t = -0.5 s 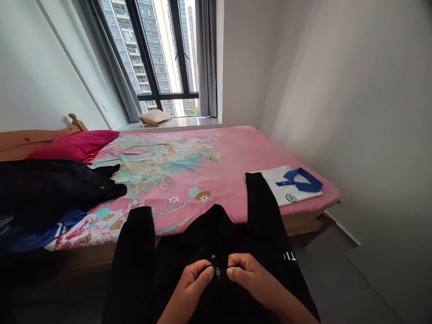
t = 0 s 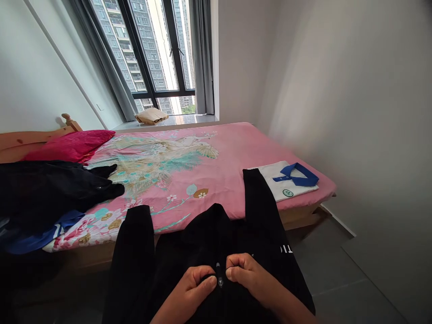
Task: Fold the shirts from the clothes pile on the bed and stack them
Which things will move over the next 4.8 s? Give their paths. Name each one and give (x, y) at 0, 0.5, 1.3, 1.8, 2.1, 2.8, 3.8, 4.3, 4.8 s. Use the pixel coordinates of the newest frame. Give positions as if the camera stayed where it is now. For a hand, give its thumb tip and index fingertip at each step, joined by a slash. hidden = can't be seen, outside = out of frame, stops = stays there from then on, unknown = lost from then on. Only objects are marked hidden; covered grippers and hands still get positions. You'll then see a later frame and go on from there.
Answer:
black long-sleeved top with white lettering: (215, 257) (215, 261) (217, 262) (216, 265) (215, 267) (207, 258) (210, 259) (212, 262) (213, 263)
left hand: (220, 277)/(213, 295) (218, 297)/(223, 281) (212, 294)/(220, 295) (217, 303)/(222, 303) (214, 297)/(218, 295) (219, 258)/(211, 285) (211, 253)/(200, 277) (211, 261)/(201, 283) (216, 267)/(206, 290)
right hand: (229, 275)/(234, 281) (225, 289)/(226, 300) (225, 280)/(229, 292) (225, 283)/(227, 294) (223, 272)/(225, 287) (217, 235)/(215, 238) (222, 278)/(216, 270) (222, 279)/(227, 292) (221, 282)/(234, 296)

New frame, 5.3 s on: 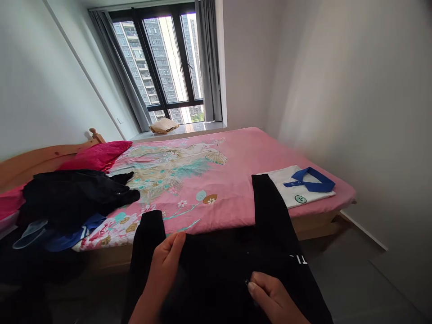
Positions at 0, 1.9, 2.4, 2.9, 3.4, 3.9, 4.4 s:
black long-sleeved top with white lettering: (217, 268) (174, 235) (190, 251) (193, 253) (194, 253) (195, 253) (208, 263)
right hand: (248, 282)/(262, 298) (293, 260)/(305, 279) (265, 261)/(265, 285) (261, 278)/(260, 283) (250, 279)/(248, 290) (254, 270)/(263, 290) (269, 260)/(270, 271)

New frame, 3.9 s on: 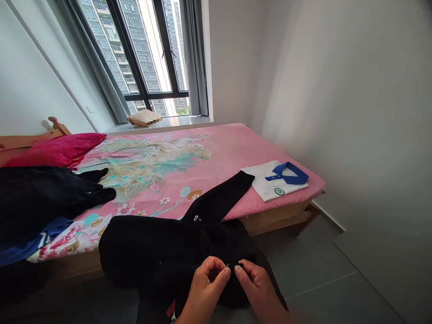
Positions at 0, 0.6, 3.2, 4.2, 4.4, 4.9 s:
black long-sleeved top with white lettering: (175, 254) (191, 261) (187, 196) (185, 195) (180, 195) (181, 195)
left hand: (231, 269)/(226, 278) (180, 260)/(180, 253) (137, 194)/(134, 190) (151, 227)/(147, 236) (151, 227)/(146, 237) (146, 229)/(149, 233)
right hand: (235, 264)/(243, 283) (250, 253)/(251, 262) (238, 168)/(239, 172) (224, 212)/(228, 214) (216, 186)/(221, 188) (201, 202)/(205, 190)

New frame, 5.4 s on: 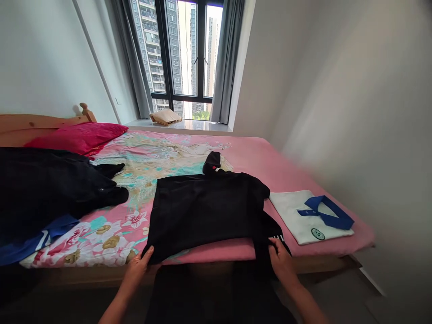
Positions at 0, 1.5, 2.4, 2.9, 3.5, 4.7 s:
black long-sleeved top with white lettering: (209, 213) (213, 232) (215, 227) (213, 227) (219, 249) (221, 244)
right hand: (271, 245)/(267, 240) (265, 257)/(255, 254) (260, 249)/(253, 243) (267, 245)/(260, 243) (280, 266)/(275, 259) (272, 284)/(266, 276)

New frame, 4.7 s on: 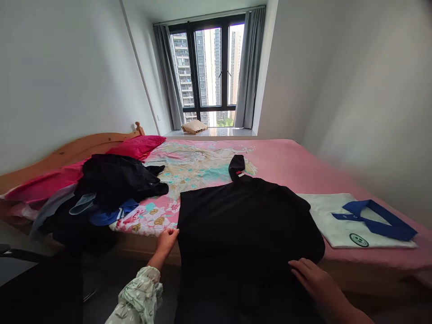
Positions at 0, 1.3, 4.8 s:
black long-sleeved top with white lettering: (244, 229) (242, 232) (252, 217)
left hand: (179, 228)/(176, 234) (190, 284)/(202, 278) (203, 242)/(208, 232)

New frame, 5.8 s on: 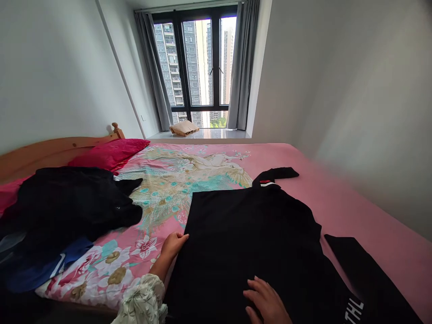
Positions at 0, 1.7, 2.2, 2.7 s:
black long-sleeved top with white lettering: (250, 254) (252, 239) (256, 237) (254, 234)
left hand: (188, 233)/(184, 242) (203, 247)/(205, 232) (206, 245)/(209, 226) (207, 232)/(201, 222)
right hand: (249, 306)/(244, 295) (357, 263)/(358, 264) (343, 240)/(340, 230) (306, 226)/(307, 220)

